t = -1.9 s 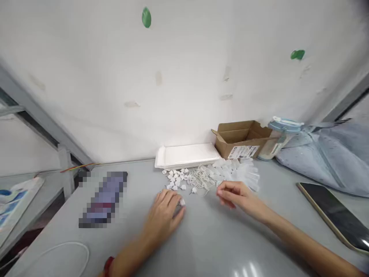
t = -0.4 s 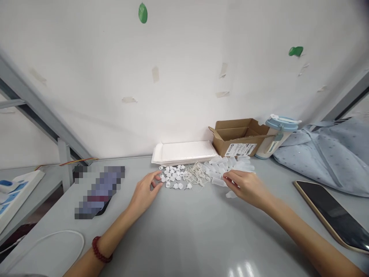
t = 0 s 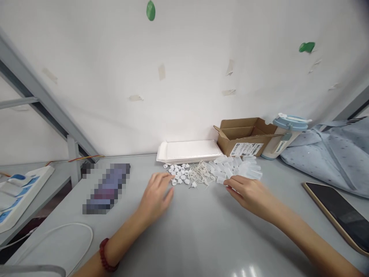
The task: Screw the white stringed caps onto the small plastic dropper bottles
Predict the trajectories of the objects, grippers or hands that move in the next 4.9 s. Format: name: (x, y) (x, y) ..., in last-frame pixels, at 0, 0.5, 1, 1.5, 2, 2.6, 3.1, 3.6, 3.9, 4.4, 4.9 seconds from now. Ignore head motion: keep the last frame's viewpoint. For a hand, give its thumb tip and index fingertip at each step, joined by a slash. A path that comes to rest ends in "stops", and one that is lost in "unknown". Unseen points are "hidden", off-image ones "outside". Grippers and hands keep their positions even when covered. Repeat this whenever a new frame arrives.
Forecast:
small translucent dropper bottle: (222, 181) (224, 183) (217, 180) (224, 182) (223, 182) (222, 177) (207, 198) (202, 208) (204, 210) (203, 216) (201, 212)
white cap with string: (194, 185) (194, 185) (194, 185) hidden hidden (176, 184) (190, 196) (192, 204) (193, 205) (194, 208) (196, 206)
left hand: (170, 186)/(175, 178) (178, 197)/(185, 193) (179, 196)/(188, 192) (186, 188)/(194, 186) (199, 184)/(199, 189) (176, 185)/(175, 191) (189, 201)/(190, 203) (193, 204)/(192, 208) (195, 207)/(195, 205) (196, 212)/(198, 209) (187, 211)/(197, 204)
right hand: (229, 186)/(227, 190) (227, 184)/(220, 182) (225, 183)/(219, 186) (237, 180)/(230, 184) (232, 183)/(225, 183) (228, 180)/(218, 174) (209, 204)/(206, 196) (207, 217)/(203, 206) (207, 218)/(200, 206) (201, 224)/(196, 203) (201, 218)/(193, 202)

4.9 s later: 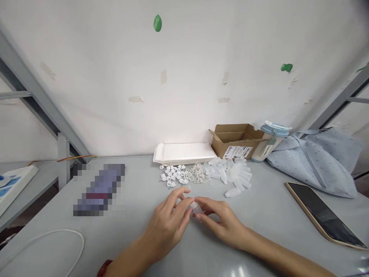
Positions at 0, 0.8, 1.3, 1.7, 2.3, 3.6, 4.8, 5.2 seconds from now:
small translucent dropper bottle: (198, 210) (202, 211) (201, 211) (198, 210) (193, 220) (170, 214) (170, 211) (171, 209)
white cap with string: (193, 205) (198, 199) (197, 200) (196, 199) hidden (172, 200) stops
left hand: (184, 209)/(194, 202) (113, 173)/(115, 165) (118, 172)/(115, 164) (190, 213)/(196, 197) (190, 224)/(197, 211) (167, 224)/(179, 208) (162, 220)/(177, 203) (167, 221)/(176, 201)
right hand: (198, 215)/(190, 201) (200, 209)/(196, 201) (200, 209)/(196, 201) (197, 208)/(195, 201) (194, 212)/(190, 210) (196, 219)/(189, 207) (199, 218)/(191, 212) (199, 219)/(191, 212)

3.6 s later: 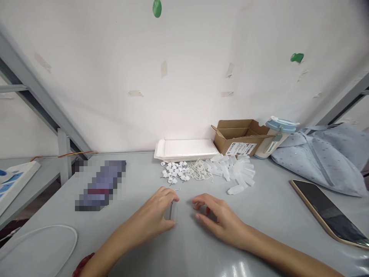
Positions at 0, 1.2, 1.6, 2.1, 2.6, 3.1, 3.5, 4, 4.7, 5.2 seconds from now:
small translucent dropper bottle: (172, 211) (172, 208) (172, 206) (174, 200) (175, 211) stops
left hand: (169, 220)/(181, 205) (164, 216)/(179, 200) (169, 217)/(178, 198) (180, 205)/(180, 194) (178, 191)/(180, 188) (184, 200)/(189, 189) (185, 207)/(193, 192) (185, 205)/(193, 190) (188, 206)/(199, 188) (187, 202)/(194, 187)
right hand: (199, 216)/(191, 204) (202, 216)/(193, 209) (202, 216)/(194, 208) (206, 202)/(199, 193) (207, 192)/(208, 182) (208, 198)/(205, 176) (209, 195)/(207, 170) (210, 192)/(207, 168) (203, 238)/(190, 197) (204, 230)/(191, 206)

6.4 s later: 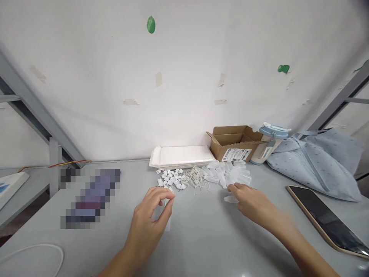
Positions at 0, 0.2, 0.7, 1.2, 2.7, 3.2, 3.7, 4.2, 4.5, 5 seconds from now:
small translucent dropper bottle: (232, 199) (222, 200) (171, 258) (178, 268) (195, 233) (196, 221) (196, 216) (195, 228) (193, 231) (179, 218)
white cap with string: (164, 202) (168, 201) (170, 205) (170, 207) (188, 227) (191, 216) (194, 211) (193, 211) (194, 216) (180, 204)
left hand: (170, 200)/(174, 199) (172, 201)/(176, 199) (174, 204)/(181, 202) (175, 206)/(182, 205) (185, 229)/(195, 229) (186, 233)/(198, 231) (186, 231)/(199, 226) (187, 229)/(196, 220) (196, 237)/(198, 216) (177, 224)/(185, 207)
right hand: (249, 201)/(233, 198) (233, 205)/(226, 204) (189, 266)/(175, 246) (187, 272)/outside (192, 239)/(197, 238) (194, 229)/(194, 229) (198, 220)/(192, 206) (197, 219)/(189, 214) (194, 220)/(187, 218) (191, 237)/(182, 221)

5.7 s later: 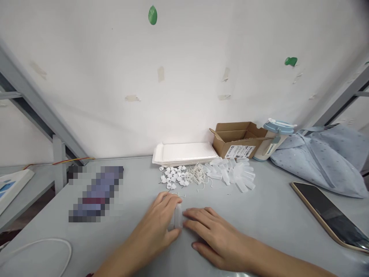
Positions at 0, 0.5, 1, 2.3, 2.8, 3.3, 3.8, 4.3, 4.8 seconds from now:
small translucent dropper bottle: (171, 220) (172, 218) (172, 218) (172, 213) (172, 211) (171, 211) (171, 208) (172, 210) (171, 211)
small translucent dropper bottle: (178, 217) (179, 219) (180, 218) (180, 213) (179, 209) (179, 210) (180, 208) (181, 209) (180, 211)
white cap with string: hidden (173, 205) hidden (173, 201) (173, 199) (172, 200) (172, 197) (174, 198) (174, 201)
left hand: (170, 226)/(184, 206) (165, 224)/(181, 206) (169, 224)/(184, 201) (168, 224)/(180, 199) (170, 223)/(179, 199) (170, 222)/(180, 197) (172, 220)/(179, 195) (173, 222)/(182, 194) (176, 223)/(184, 197)
right hand: (197, 246)/(183, 228) (195, 250)/(179, 234) (194, 252)/(180, 233) (192, 249)/(181, 227) (191, 250)/(180, 225) stops

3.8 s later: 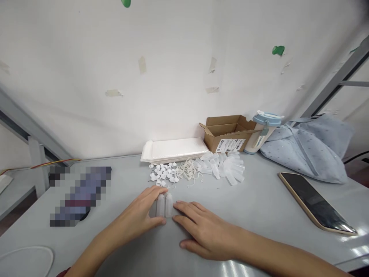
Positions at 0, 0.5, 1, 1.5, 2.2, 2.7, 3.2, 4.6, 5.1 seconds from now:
small translucent dropper bottle: hidden hidden hidden hidden hidden (206, 170) (206, 168) (192, 200) (193, 204)
white cap with string: hidden hidden hidden hidden hidden hidden (177, 167) (186, 193) (188, 197)
left hand: (161, 218)/(169, 192) (162, 219)/(172, 191) (165, 220)/(173, 194) (160, 185)/(165, 190) (179, 177)/(181, 178) (189, 172)/(188, 175) (177, 167)/(178, 173) (185, 194)/(187, 195) (188, 196)/(192, 197)
right hand: (182, 249)/(173, 221) (182, 249)/(173, 218) (181, 249)/(172, 218) (182, 247)/(173, 219) (217, 172)/(207, 170) (212, 172)/(207, 169) (211, 172)/(203, 171) (198, 207)/(191, 194) (196, 211)/(188, 192)

